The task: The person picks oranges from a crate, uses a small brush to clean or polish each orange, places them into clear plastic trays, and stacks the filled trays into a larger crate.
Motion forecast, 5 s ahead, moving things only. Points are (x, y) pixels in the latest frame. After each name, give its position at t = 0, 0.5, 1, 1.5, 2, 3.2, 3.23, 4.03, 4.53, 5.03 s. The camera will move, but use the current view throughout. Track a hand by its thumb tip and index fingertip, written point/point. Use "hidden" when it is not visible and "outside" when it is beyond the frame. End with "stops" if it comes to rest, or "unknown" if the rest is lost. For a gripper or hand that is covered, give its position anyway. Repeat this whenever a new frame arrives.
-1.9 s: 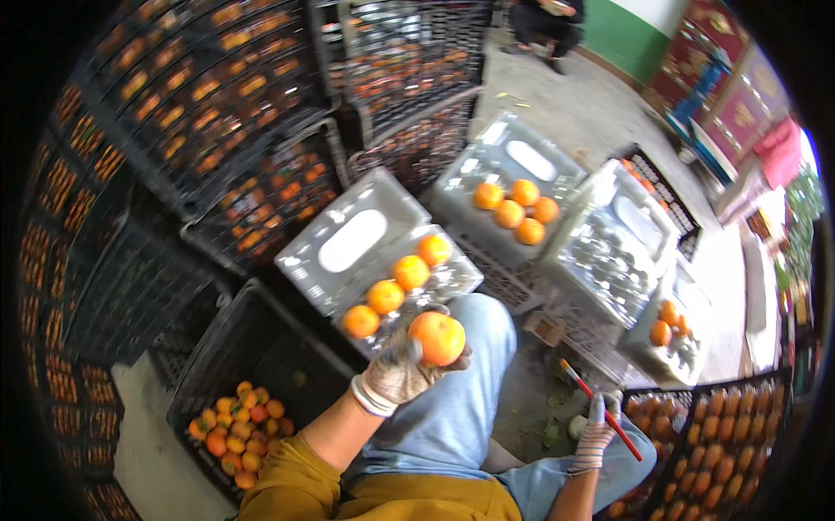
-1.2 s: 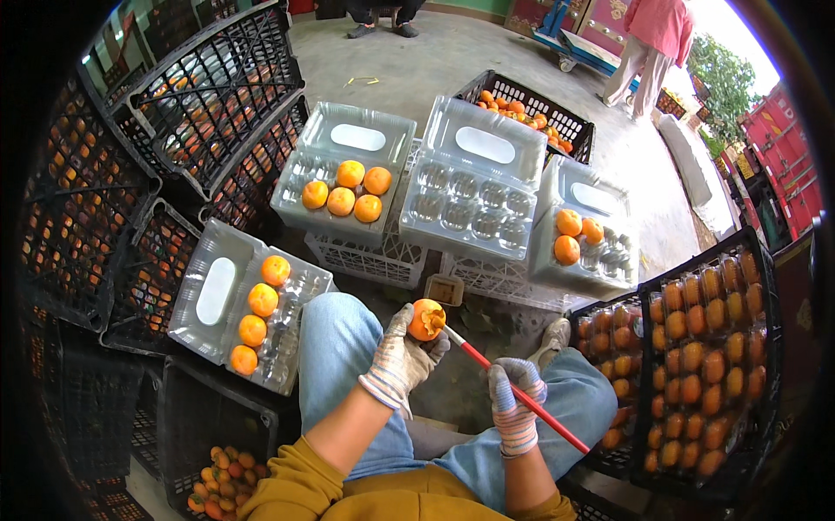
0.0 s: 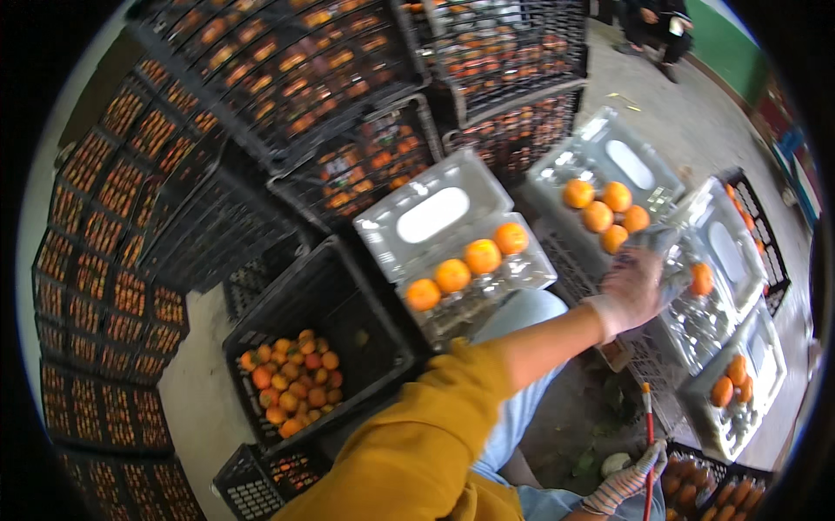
red-handled brush: (650, 449) (657, 428) (654, 446) (631, 460) (618, 489) (624, 477) (622, 478) (632, 469) (637, 451) (652, 447)
orange fruit: hidden hidden (252, 358) (399, 314) (604, 379) (649, 376) (658, 380) (729, 405) stops
left hand: (669, 277)/(659, 243) (265, 367)/(250, 360) (261, 354)/(245, 349) (368, 319)/(424, 289) (601, 345)/(606, 372) (634, 398)/(653, 351) (640, 400)/(662, 354) (717, 403)/(738, 374) (294, 358)/(283, 347) (253, 404)/(234, 397)
right hand: (659, 446)/(657, 443) (658, 456)/(672, 436) (654, 446)/(662, 438) (639, 445)/(636, 445) (618, 474)/(621, 470) (629, 462)/(629, 462) (627, 462)/(628, 461) (641, 461)/(638, 459) (643, 438)/(644, 433) (643, 449)/(657, 435)

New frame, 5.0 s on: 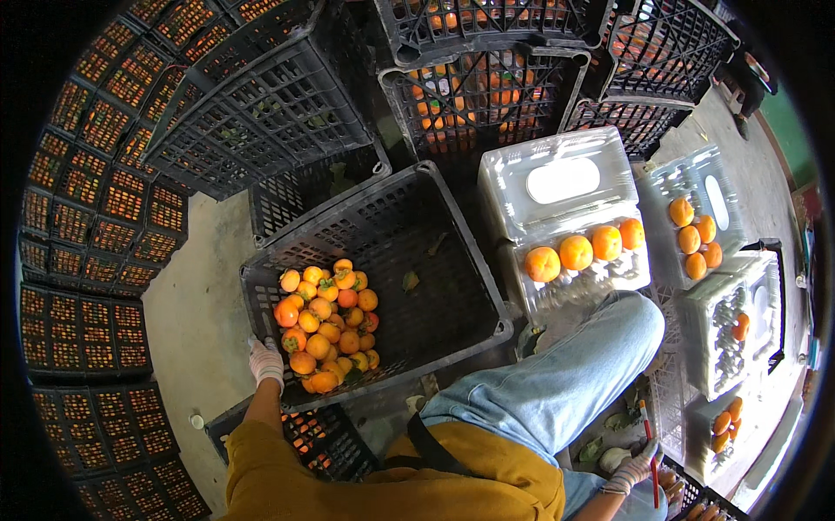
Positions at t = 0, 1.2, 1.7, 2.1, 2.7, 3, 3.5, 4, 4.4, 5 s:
red-handled brush: (650, 451) (654, 448) (649, 458) (646, 465) (647, 462) (644, 449) (659, 446) (655, 455) (649, 463) (654, 489)
orange fruit: hidden (339, 348) (623, 373) (656, 408) (807, 354) hidden hidden hidden hidden hidden
orange fruit: hidden hidden hidden hidden hidden hidden hidden (345, 345) (581, 364) (644, 383)
left hand: (269, 340)/(246, 329) (324, 336)/(344, 324) (618, 406)/(635, 354) (647, 439)/(668, 395) (782, 357)/(780, 357) (697, 292)/(692, 263) (329, 371)/(319, 351) (352, 357)/(341, 324) (572, 397)/(606, 347) (658, 367)/(656, 383)
right hand: (642, 450)/(656, 441) (658, 445)/(656, 431) (657, 447)/(655, 447) (656, 452)/(652, 451) (657, 452)/(651, 450) (654, 439)/(649, 439) (659, 441)/(663, 433) (662, 442)/(659, 441) (659, 450)/(658, 453) (658, 480)/(659, 480)

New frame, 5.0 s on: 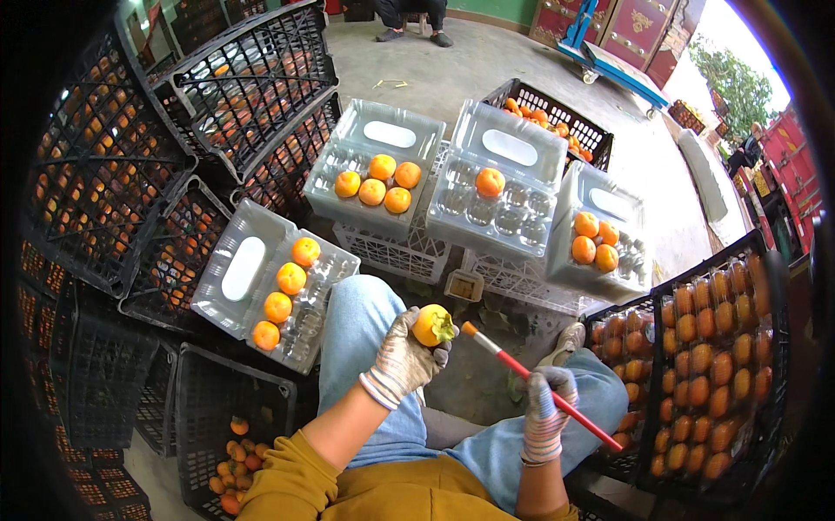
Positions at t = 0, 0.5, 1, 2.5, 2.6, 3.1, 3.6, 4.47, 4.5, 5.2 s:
red-handled brush: (541, 387) (524, 381) (525, 351) (542, 330) (541, 326) (557, 330) (530, 339) (541, 362) (545, 361) (540, 339)
orange fruit: (432, 326) (441, 321) (436, 294) (354, 161) stops
orange fruit: hidden hidden hidden hidden hidden hidden (227, 394) (450, 295) (445, 287) (321, 178)
left hand: (413, 309)/(441, 315) (422, 306)/(452, 312) (418, 278)/(444, 287) (207, 279)/(199, 267) (190, 372)/(184, 366) (292, 491)/(287, 480) (220, 403)/(241, 377) (434, 278)/(456, 279) (432, 274)/(450, 273) (329, 187)/(313, 173)
right hand: (534, 377)/(538, 375) (507, 368)/(511, 365) (520, 342)/(521, 345) (539, 318)/(538, 317) (535, 315)/(534, 316) (551, 326)/(555, 321) (527, 328)/(526, 329) (534, 350)/(536, 347) (536, 348)/(538, 345) (543, 333)/(543, 338)

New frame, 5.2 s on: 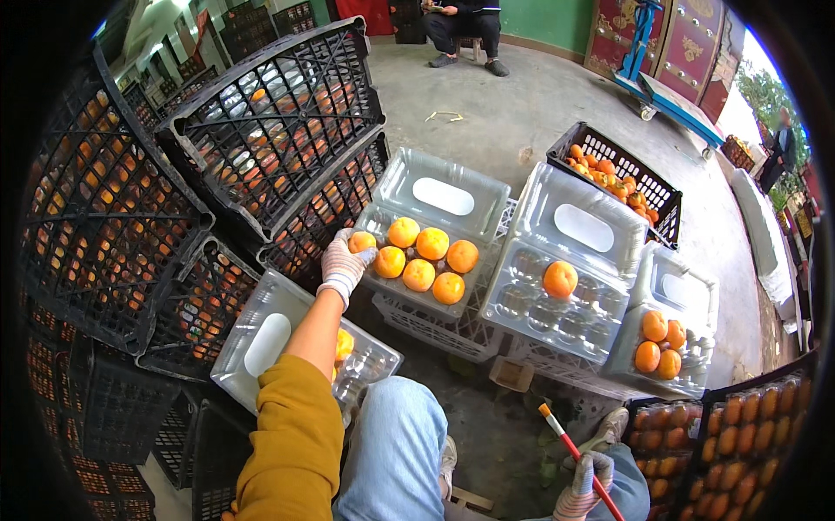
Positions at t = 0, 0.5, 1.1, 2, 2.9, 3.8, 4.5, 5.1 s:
red-handled brush: (582, 462) (586, 448) (617, 431) (615, 408) (585, 450) (608, 423) (615, 418) (569, 518)
orange fruit: hidden hidden hidden hidden hidden hidden (260, 492) (465, 442)
left hand: (373, 251)/(355, 232) (291, 291)/(280, 265) (307, 518)/(294, 498) outside (326, 455)/(368, 476) (204, 482)/(202, 476) (238, 495)/(250, 485) (442, 427)/(482, 420)
right hand: (587, 458)/(585, 460) (595, 443)/(589, 444) (602, 439)/(604, 418) (602, 407)/(606, 392) (581, 439)/(583, 438) (609, 424)/(600, 408) (609, 417)/(614, 404) (561, 510)/(565, 504)

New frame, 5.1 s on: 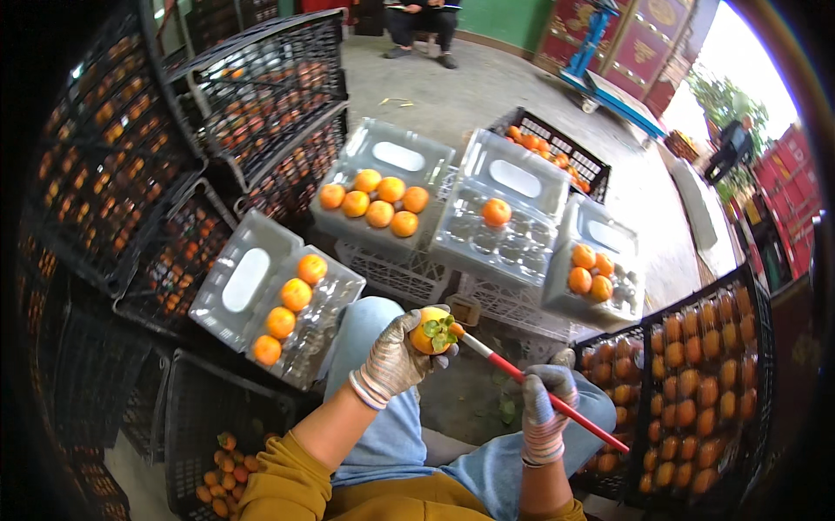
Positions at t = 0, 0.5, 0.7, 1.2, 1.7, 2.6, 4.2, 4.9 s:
red-handled brush: (539, 388) (552, 376) (561, 372) (539, 349) (504, 347) (497, 341) (488, 335) (488, 335)
orange fruit: (368, 181) (368, 181) (368, 181) (368, 181) (368, 181) (368, 181) (371, 173) (343, 263)
orange fruit: (331, 195) (331, 195) (331, 195) (331, 195) (331, 195) (331, 195) (335, 190) (298, 319)
orange fruit: (432, 331) (464, 315) (411, 237) (338, 177) (344, 174) (358, 168) (347, 170) (304, 270)
clear plastic clamshell tray: (382, 185) (382, 185) (382, 185) (382, 185) (391, 185) (408, 168) (378, 190) (364, 296)
left hand: (412, 313)/(443, 310) (454, 304)/(466, 294) (422, 245)/(409, 224) (344, 181)/(328, 169) (389, 145)/(388, 125) (394, 141)/(395, 127) (333, 184)/(336, 182) (297, 321)/(302, 286)
right hand: (529, 380)/(531, 375) (536, 367)/(536, 366) (554, 365)/(551, 368) (544, 352)/(541, 355) (493, 340)/(494, 345) (481, 330)/(479, 334) (408, 262)/(412, 255) (469, 332)/(449, 336)

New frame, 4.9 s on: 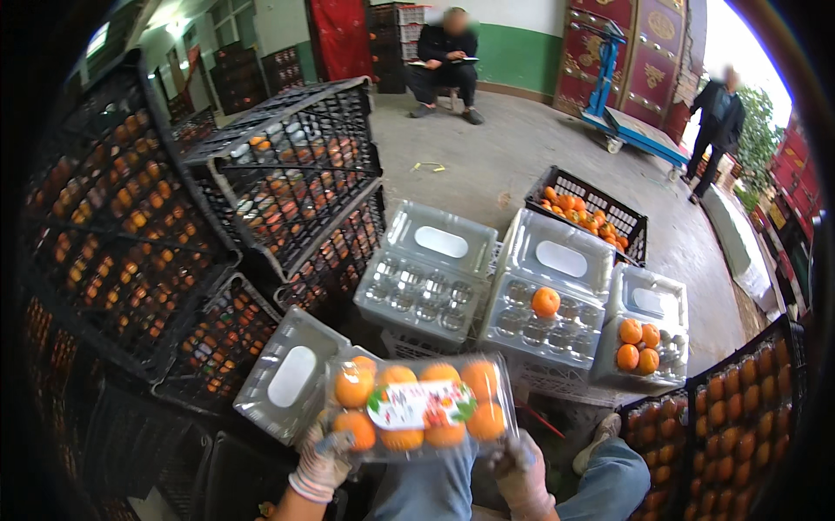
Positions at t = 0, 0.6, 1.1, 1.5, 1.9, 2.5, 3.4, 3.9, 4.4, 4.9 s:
orange fruit: (397, 380) (410, 456) (403, 470) (414, 480) (422, 516) outside outside outside outside (612, 489)
orange fruit: (352, 431) (377, 498) (403, 520) outside outside outside outside outside outside outside
orange fruit: (355, 383) (368, 460) (372, 490) (404, 509) outside outside outside outside outside (588, 503)
clear plastic clamshell tray: (417, 406) (432, 464) (435, 464) (443, 458) (440, 482) (428, 499) (429, 498) (523, 507) outside (607, 496)
left hand: (352, 437)/(353, 395) (368, 512)/(359, 498) outside (344, 497)/(333, 472) (473, 413)/(467, 387) (469, 429)/(466, 421) (392, 504)/(383, 477) outside/(537, 496) outside/(606, 512) (600, 499)/(600, 478)
right hand: (522, 436)/(502, 437) (517, 483)/(511, 482) (463, 499)/(457, 498) (480, 479)/(476, 479) (481, 481)/(476, 478) (475, 500)/(470, 501) (471, 495)/(464, 491) (565, 520)/(555, 515) outside outside/(623, 520)

